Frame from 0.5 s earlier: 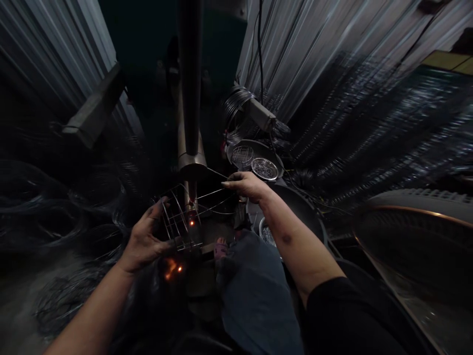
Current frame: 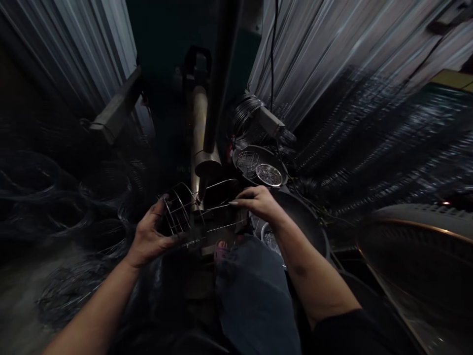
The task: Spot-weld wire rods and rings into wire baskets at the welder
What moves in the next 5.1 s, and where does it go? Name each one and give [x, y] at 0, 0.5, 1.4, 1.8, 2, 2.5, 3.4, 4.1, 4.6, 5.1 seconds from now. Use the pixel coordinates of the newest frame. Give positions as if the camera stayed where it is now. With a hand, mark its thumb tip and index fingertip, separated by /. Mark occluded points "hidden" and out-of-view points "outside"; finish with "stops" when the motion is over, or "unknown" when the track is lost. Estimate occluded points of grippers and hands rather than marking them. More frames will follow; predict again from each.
left hand: [184, 231]/[165, 195] [182, 231]/[166, 195] [186, 226]/[170, 189] [187, 224]/[172, 190] [189, 224]/[174, 190] [188, 225]/[174, 190] [184, 227]/[171, 192] [188, 225]/[173, 191] stops
right hand: [232, 202]/[235, 203] [221, 199]/[225, 200] [220, 194]/[225, 193] [221, 192]/[225, 193] [222, 192]/[225, 192] [222, 192]/[227, 191] stops

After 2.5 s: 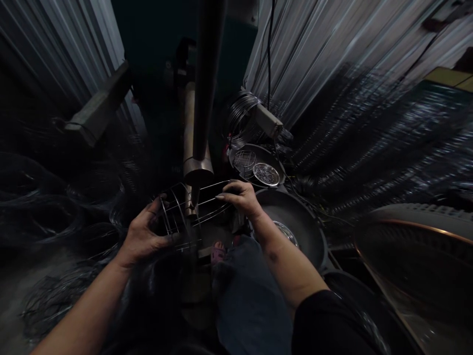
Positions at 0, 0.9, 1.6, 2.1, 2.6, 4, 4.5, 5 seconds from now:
wire basket with loop handles: [186, 213] [183, 215] [185, 215] [187, 211] [185, 212] [187, 306] [169, 291] [174, 269]
left hand: [181, 232]/[165, 195] [177, 235]/[162, 196] [181, 232]/[165, 195] [182, 231]/[167, 196] [182, 235]/[167, 194] [150, 347]/[190, 312] unknown
right hand: [217, 196]/[223, 195] [217, 199]/[222, 196] [217, 196]/[223, 195] [217, 194]/[224, 193] [217, 196]/[225, 194] [190, 261]/[193, 270] [217, 267]/[216, 259] [201, 229]/[204, 233]

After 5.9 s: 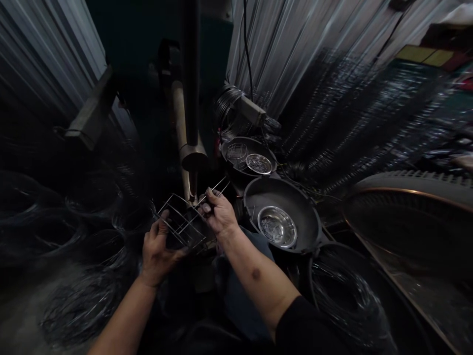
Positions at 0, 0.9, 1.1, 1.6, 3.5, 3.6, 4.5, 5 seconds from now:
wire basket with loop handles: [183, 221] [182, 209] [183, 211] [185, 217] [185, 216] [184, 220] [212, 313] [208, 297]
left hand: [191, 242]/[168, 211] [192, 230]/[169, 199] [192, 230]/[171, 200] [192, 233]/[171, 207] unknown
right hand: [205, 187]/[210, 193] [205, 177]/[210, 186] [205, 178]/[209, 186] [209, 186]/[214, 189] [199, 181]/[207, 186] [197, 192]/[205, 194] [222, 242]/[210, 237] [204, 207]/[201, 206]

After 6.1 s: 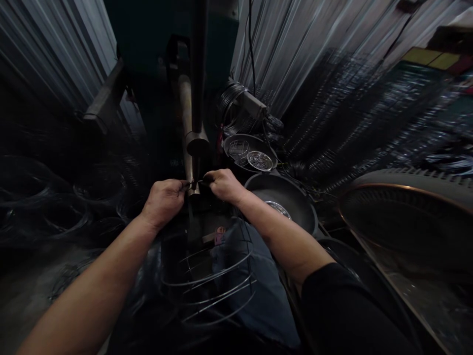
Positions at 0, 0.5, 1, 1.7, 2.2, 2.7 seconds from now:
left hand: [187, 187]/[193, 186] [186, 189]/[190, 186] [183, 191]/[186, 188] [180, 193]/[178, 189] stops
right hand: [208, 183]/[199, 182] [207, 183]/[200, 183] [202, 186]/[199, 187] [213, 185]/[217, 184] stops

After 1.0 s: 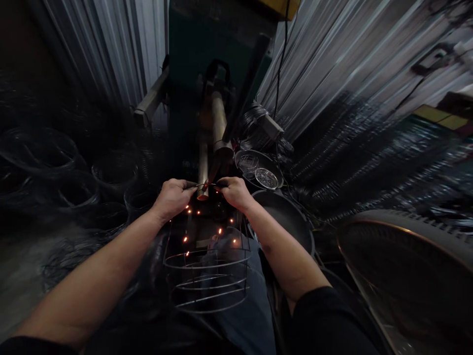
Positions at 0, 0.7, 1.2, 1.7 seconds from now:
right hand: [215, 188]/[212, 188] [226, 188]/[229, 189] stops

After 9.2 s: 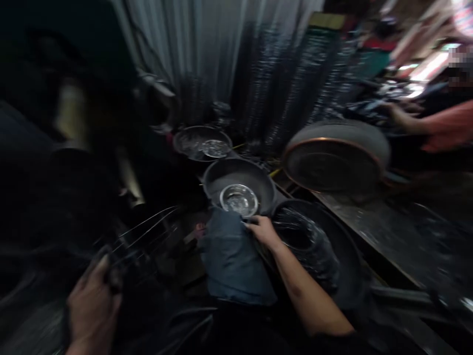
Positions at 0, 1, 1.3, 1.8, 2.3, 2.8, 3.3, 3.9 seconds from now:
wire basket with loop handles: [129, 254] [96, 251] [94, 242] [89, 234] [88, 233] [89, 232] [90, 235] [86, 233]
short wire rod: hidden [125, 226] [118, 214] [115, 206] [114, 206] [113, 203] [121, 205] hidden
left hand: [100, 262]/[101, 260] [79, 265]/[80, 256] [73, 250]/[79, 245] [68, 239]/[74, 234] [67, 240]/[72, 233] [68, 238]/[74, 232] [65, 237]/[71, 231] [56, 232]/[67, 229]
right hand: [224, 216]/[223, 216] [122, 228]/[134, 228] [115, 217]/[127, 218] [112, 209]/[125, 208] [112, 209]/[125, 209] [113, 206]/[125, 207] [125, 205]/[130, 206] [132, 193]/[126, 188]

